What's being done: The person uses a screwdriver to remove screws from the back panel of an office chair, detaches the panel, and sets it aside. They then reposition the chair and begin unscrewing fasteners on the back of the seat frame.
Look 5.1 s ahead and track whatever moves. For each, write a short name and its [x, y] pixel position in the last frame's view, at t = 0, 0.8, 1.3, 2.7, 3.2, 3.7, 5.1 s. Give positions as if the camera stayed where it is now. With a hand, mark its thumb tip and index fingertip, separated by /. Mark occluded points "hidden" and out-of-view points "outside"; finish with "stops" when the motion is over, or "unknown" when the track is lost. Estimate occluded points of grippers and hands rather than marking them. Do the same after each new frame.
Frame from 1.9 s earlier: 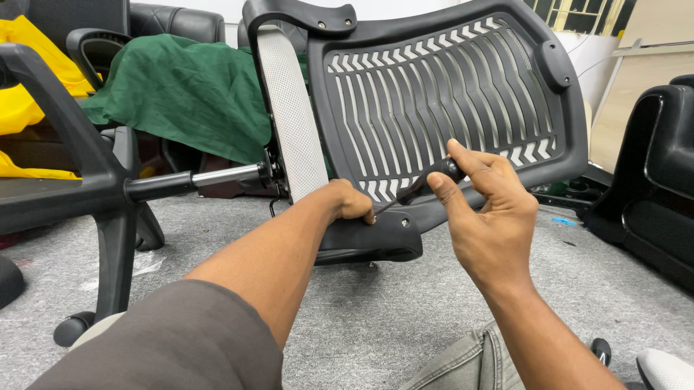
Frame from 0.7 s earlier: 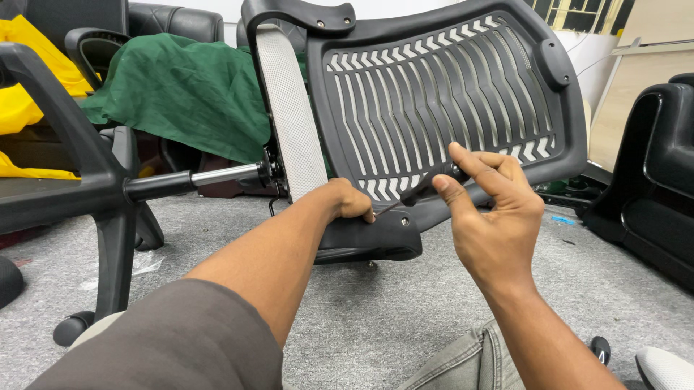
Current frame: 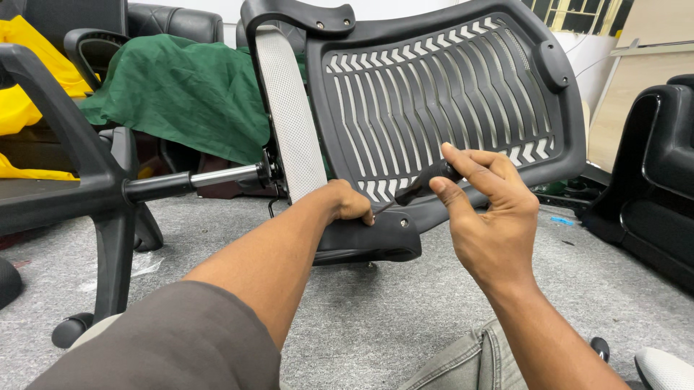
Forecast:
right hand: [435, 183]/[445, 145] [437, 187]/[450, 143] [447, 186]/[456, 150] [450, 184]/[451, 147] [428, 188]/[441, 149] stops

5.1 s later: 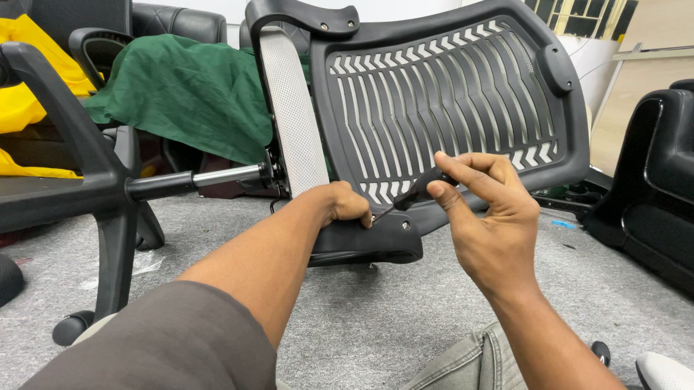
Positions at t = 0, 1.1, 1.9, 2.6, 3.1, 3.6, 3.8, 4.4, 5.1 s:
black-handled screwdriver: [413, 194] [415, 194] [416, 196] [419, 196] [426, 196] [423, 196] [421, 195] [422, 195] [424, 204]
left hand: [370, 223]/[350, 209] [367, 223]/[352, 212] [369, 219]/[354, 213] [374, 216]/[352, 209] [378, 213]/[348, 203] [379, 218]/[344, 203] [379, 218]/[344, 205] [376, 209]/[346, 197] [377, 211]/[351, 202]
right hand: [432, 188]/[438, 155] [423, 187]/[439, 147] [427, 186]/[444, 146] [433, 187]/[452, 144] [446, 194]/[457, 148] [435, 193]/[452, 149] [434, 194]/[449, 151] [448, 191]/[457, 153] [441, 203]/[444, 169]

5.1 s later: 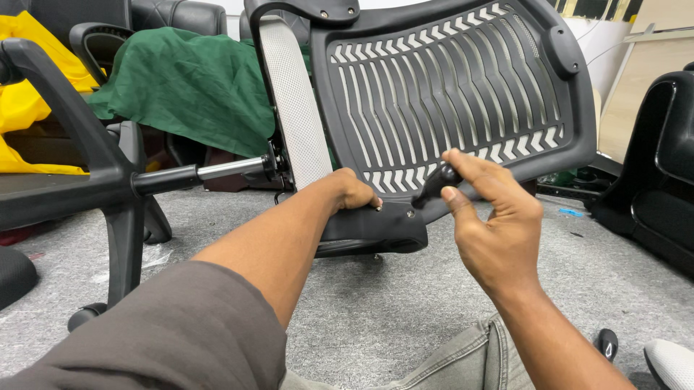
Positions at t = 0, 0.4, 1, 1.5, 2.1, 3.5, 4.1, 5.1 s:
black-handled screwdriver: [428, 191] [299, 347] stops
small metal screw: [378, 208] [378, 208] [378, 208] [376, 209] [374, 206] hidden [407, 207] [573, 259]
left hand: [382, 202]/[355, 194] [382, 205]/[358, 197] [373, 203]/[362, 202] [367, 209]/[359, 204] [365, 209]/[361, 206] [366, 210]/[360, 204] [366, 211]/[357, 206] [358, 208]/[331, 197]
right hand: [446, 191]/[449, 156] [419, 237]/[413, 228] [401, 229]/[403, 218] [379, 212]/[386, 205] [375, 207]/[379, 212] [374, 208]/[376, 214] [409, 212]/[406, 214] [577, 262]/[571, 264]

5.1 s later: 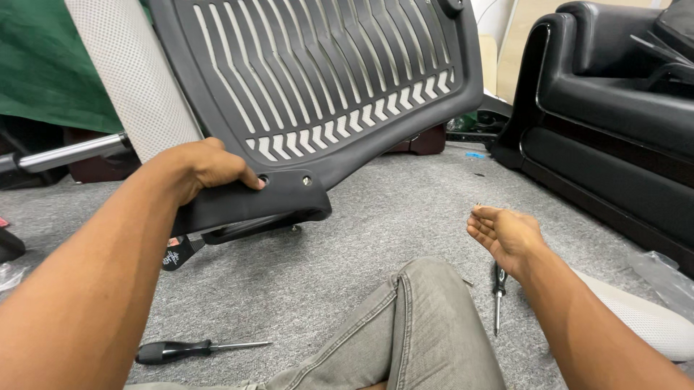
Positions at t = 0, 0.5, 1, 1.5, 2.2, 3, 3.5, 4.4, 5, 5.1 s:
black-handled screwdriver: [200, 349] [200, 349] [200, 349] [200, 349] [200, 349] [200, 349] [200, 349] [241, 339] [219, 340] [223, 329]
small metal screw: [477, 206] [480, 249] [480, 283] hidden hidden hidden hidden hidden hidden hidden
left hand: [260, 185]/[232, 176] [258, 189]/[221, 172] [268, 195]/[234, 181] [268, 196]/[233, 180] [274, 195]/[245, 174] [286, 199]/[251, 176] [289, 201]/[255, 175] [290, 200]/[260, 182] stops
right hand: [479, 208]/[476, 211] [483, 250]/[481, 253] [486, 285]/[488, 288] [476, 297]/[482, 294] [414, 239]/[414, 235] [278, 293]/[276, 290] [233, 347]/[232, 330] [277, 338]/[259, 324] [252, 344]/[235, 329] [257, 332]/[236, 318]

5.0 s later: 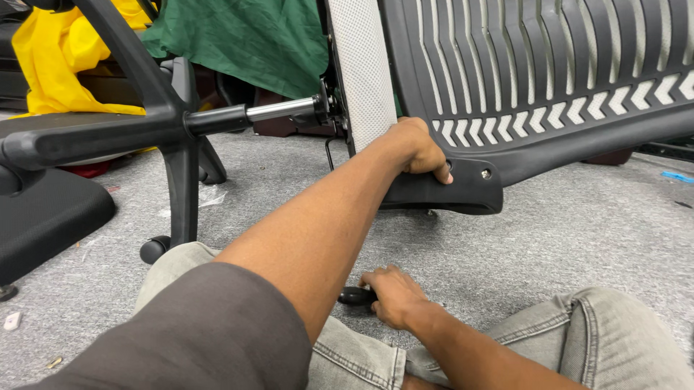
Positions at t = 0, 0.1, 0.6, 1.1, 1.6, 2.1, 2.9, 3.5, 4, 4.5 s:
black-handled screwdriver: [371, 296] [377, 287] [454, 239] [560, 191] [594, 154] [579, 159] [575, 145] [582, 148] [573, 149] [583, 147]
left hand: [451, 180]/[418, 158] [450, 181]/[416, 157] [451, 182]/[409, 151] [458, 184]/[408, 151] [445, 185]/[406, 153] [441, 174]/[407, 143] [437, 177]/[408, 152] stops
right hand: [378, 309]/[364, 290] [385, 299]/[367, 281] [441, 255]/[453, 220] [547, 195]/[597, 152] [573, 159]/[648, 124] [555, 171]/[612, 136] [548, 153]/[594, 104] [568, 164]/[587, 116] [541, 160]/[596, 79] [560, 169]/[622, 84]

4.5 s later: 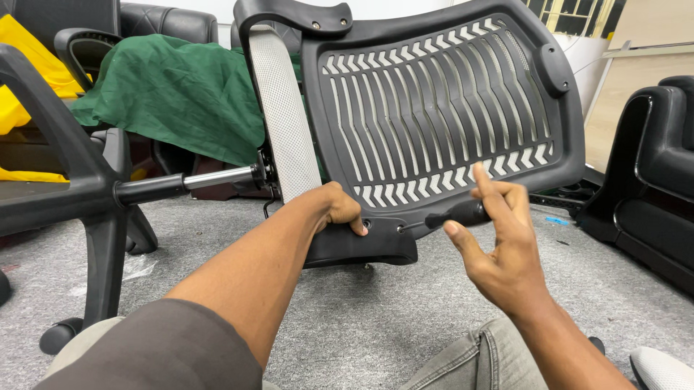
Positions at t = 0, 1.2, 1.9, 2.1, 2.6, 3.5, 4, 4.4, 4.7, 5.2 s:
right hand: [448, 226]/[475, 166] [448, 222]/[465, 184] [464, 220]/[466, 184] [454, 225]/[468, 188] [456, 229]/[470, 187] [463, 217]/[478, 174] [454, 221]/[465, 179] [444, 220]/[462, 184] [452, 224]/[461, 190] [447, 225]/[466, 189]

